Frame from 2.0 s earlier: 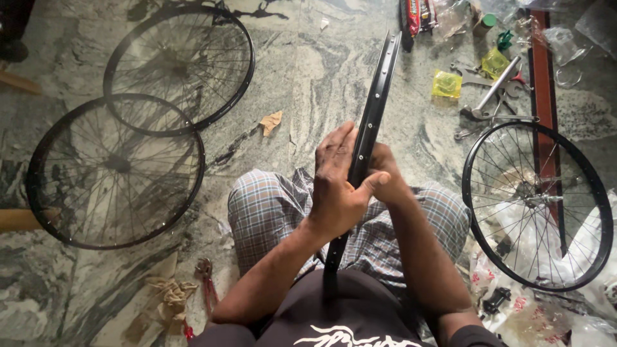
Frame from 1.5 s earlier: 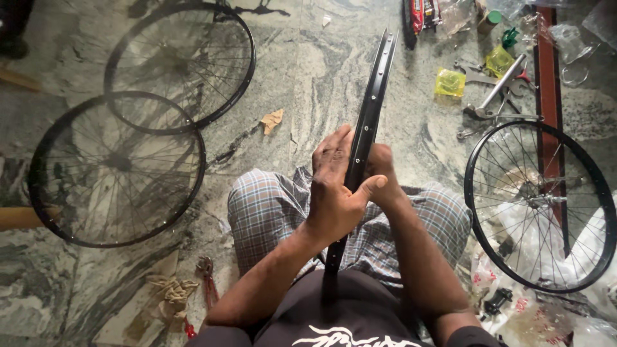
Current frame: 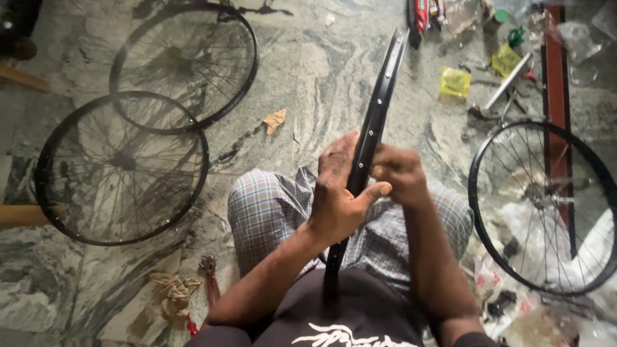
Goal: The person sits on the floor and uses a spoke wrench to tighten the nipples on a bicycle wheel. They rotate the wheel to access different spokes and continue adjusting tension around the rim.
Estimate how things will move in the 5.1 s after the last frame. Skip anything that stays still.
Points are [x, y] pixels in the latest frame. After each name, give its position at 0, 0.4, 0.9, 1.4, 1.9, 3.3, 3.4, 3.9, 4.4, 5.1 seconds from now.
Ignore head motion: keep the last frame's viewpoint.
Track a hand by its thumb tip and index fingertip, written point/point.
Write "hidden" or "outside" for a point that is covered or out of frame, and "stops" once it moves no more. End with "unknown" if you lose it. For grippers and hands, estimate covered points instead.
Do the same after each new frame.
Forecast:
black spoked bicycle wheel: [364, 154] [364, 152] [363, 154] [362, 156] [367, 154] [386, 148] [390, 145] [399, 147] [398, 149] [403, 151]
left hand: [385, 185]/[354, 133] [383, 184]/[354, 135] [374, 188]/[355, 146] [379, 175]/[361, 130] [388, 179]/[366, 134] [380, 186]/[380, 146] [387, 184]/[381, 139] [405, 191]/[398, 135] [407, 194]/[397, 137] [421, 198]/[397, 140]
right hand: [373, 170]/[368, 161] [352, 166]/[355, 159] [375, 167]/[380, 160] [364, 171]/[365, 165] [352, 166]/[356, 154] [381, 160]/[383, 152] [388, 161]/[391, 153] [392, 175]/[385, 160] [390, 181]/[389, 172] [389, 187]/[388, 171]

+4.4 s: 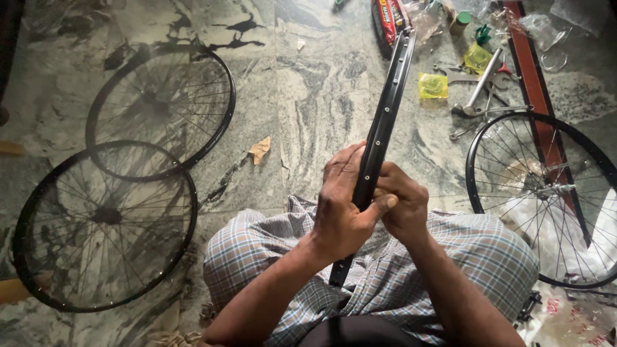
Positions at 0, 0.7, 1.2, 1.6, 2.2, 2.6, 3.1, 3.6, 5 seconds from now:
left hand: [391, 200]/[368, 146] [404, 203]/[369, 149] [386, 194]/[375, 169] [388, 197]/[379, 159] [400, 201]/[380, 149] [402, 197]/[379, 149] [398, 191]/[378, 148] [405, 194]/[372, 144] [396, 195]/[373, 141]
right hand: [374, 188]/[371, 179] [375, 193]/[372, 177] [367, 192]/[371, 189] [383, 179]/[386, 169] [387, 194]/[384, 183] [363, 185]/[367, 178] [374, 183]/[374, 171] [358, 186]/[363, 180] [381, 174]/[367, 153]

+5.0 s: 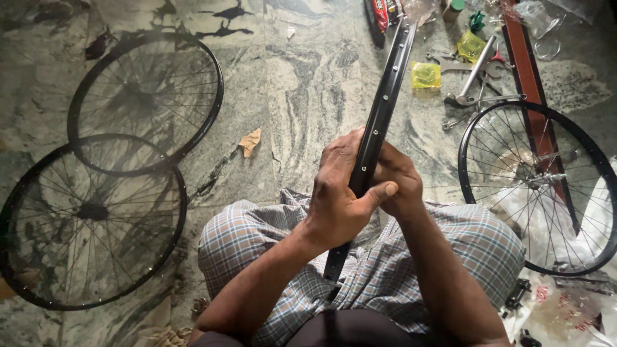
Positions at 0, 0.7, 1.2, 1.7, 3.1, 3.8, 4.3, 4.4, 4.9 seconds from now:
black spoked bicycle wheel: [369, 151] [370, 152] [364, 150] [363, 153] [350, 156] [366, 151] stops
left hand: [392, 188]/[370, 133] [394, 186]/[364, 132] [387, 180]/[360, 129] [386, 179]/[356, 129] [370, 164]/[346, 118] [385, 181]/[367, 131] [384, 176]/[363, 128] [382, 176]/[361, 130] [388, 179]/[359, 129]
right hand: [377, 167]/[363, 146] [360, 180]/[355, 168] [363, 173]/[366, 168] [348, 172]/[351, 161] [352, 172]/[353, 166] [375, 156]/[365, 146] [367, 173]/[369, 161] [363, 170]/[366, 157] [369, 173]/[356, 153]

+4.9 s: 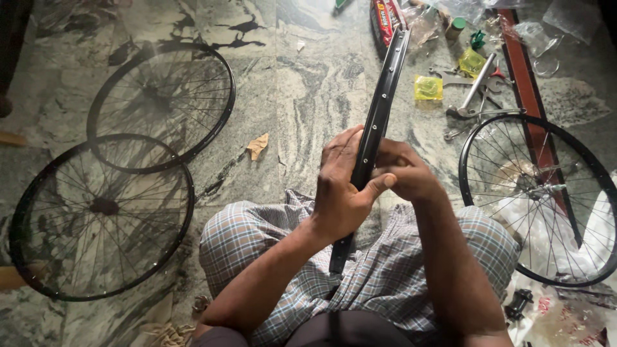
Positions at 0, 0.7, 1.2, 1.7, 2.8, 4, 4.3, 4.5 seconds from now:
black spoked bicycle wheel: [367, 152] [363, 153] [357, 160] [354, 161] [352, 161] [369, 148] stops
left hand: [391, 178]/[363, 130] [380, 181]/[368, 143] [377, 176]/[359, 132] [377, 174]/[359, 135] [374, 168]/[357, 144] [388, 172]/[366, 129] [397, 179]/[374, 134] [393, 177]/[372, 133]
right hand: [374, 175]/[362, 156] [372, 149]/[369, 140] [372, 168]/[354, 148] [364, 175]/[357, 160] [353, 172]/[358, 168] [370, 168]/[368, 155] [360, 161]/[366, 150] [369, 178]/[358, 163]

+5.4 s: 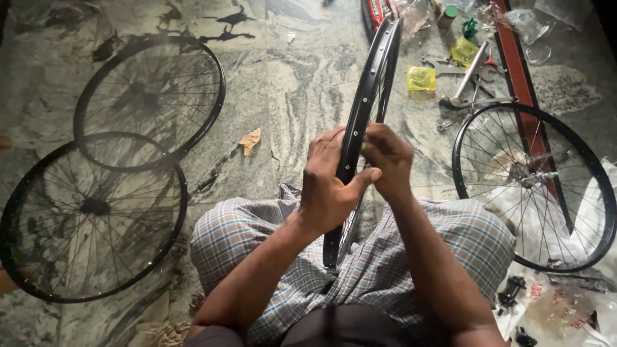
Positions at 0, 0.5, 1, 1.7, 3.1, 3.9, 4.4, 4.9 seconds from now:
right hand: [365, 145]/[367, 135] [369, 169]/[360, 154] [349, 172]/[353, 164] [377, 173]/[376, 165] [372, 155]/[366, 142] [354, 164]/[350, 150] [356, 171]/[362, 165] [348, 178]/[346, 168]

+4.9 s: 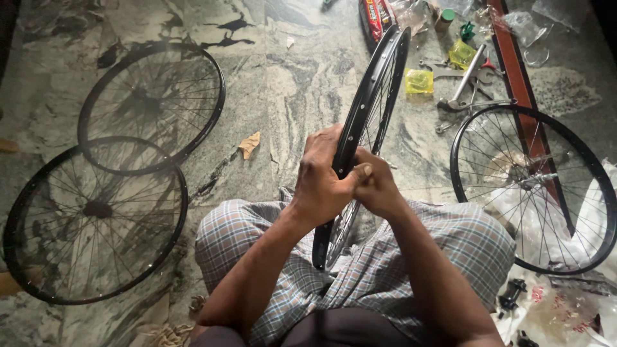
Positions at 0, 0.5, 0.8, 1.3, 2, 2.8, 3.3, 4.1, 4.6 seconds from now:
black spoked bicycle wheel: [355, 150] [360, 150] [357, 152] [356, 153] [369, 141] [363, 143] [369, 144] [366, 145] [359, 144]
left hand: [368, 168]/[352, 132] [373, 171]/[361, 131] [375, 170]/[356, 124] [376, 172]/[361, 130] [373, 177]/[363, 142] [377, 169]/[360, 126] [386, 165]/[364, 119] [387, 169]/[365, 128] [379, 166]/[358, 130]
right hand: [345, 173]/[343, 164] [365, 159]/[364, 145] [364, 154]/[350, 143] [356, 161]/[360, 148] [376, 161]/[381, 157] [372, 163]/[365, 146] [369, 164]/[372, 144] [365, 171]/[365, 157] [359, 156]/[360, 147]

